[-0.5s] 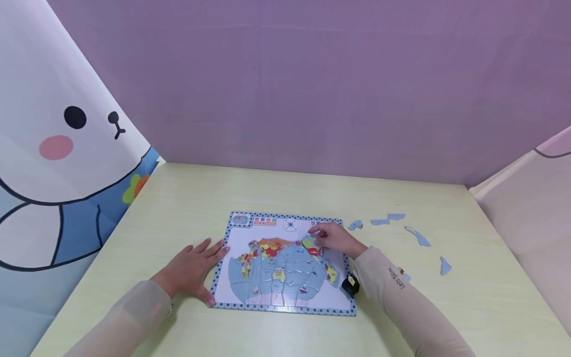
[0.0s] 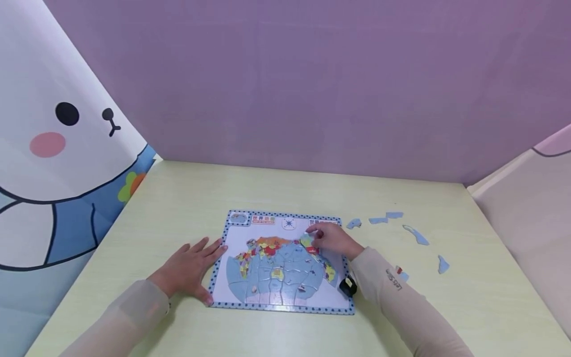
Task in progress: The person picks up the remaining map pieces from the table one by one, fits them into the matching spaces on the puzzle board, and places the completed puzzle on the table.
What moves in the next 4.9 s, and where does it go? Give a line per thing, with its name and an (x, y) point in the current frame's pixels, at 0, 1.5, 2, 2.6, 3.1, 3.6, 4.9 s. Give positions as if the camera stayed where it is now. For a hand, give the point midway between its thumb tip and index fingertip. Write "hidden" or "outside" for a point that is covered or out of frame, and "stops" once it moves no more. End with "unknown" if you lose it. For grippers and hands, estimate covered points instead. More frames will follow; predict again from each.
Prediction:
right hand: (306, 238) (306, 243) (306, 244) (305, 243) (306, 244) (308, 245) (370, 237)

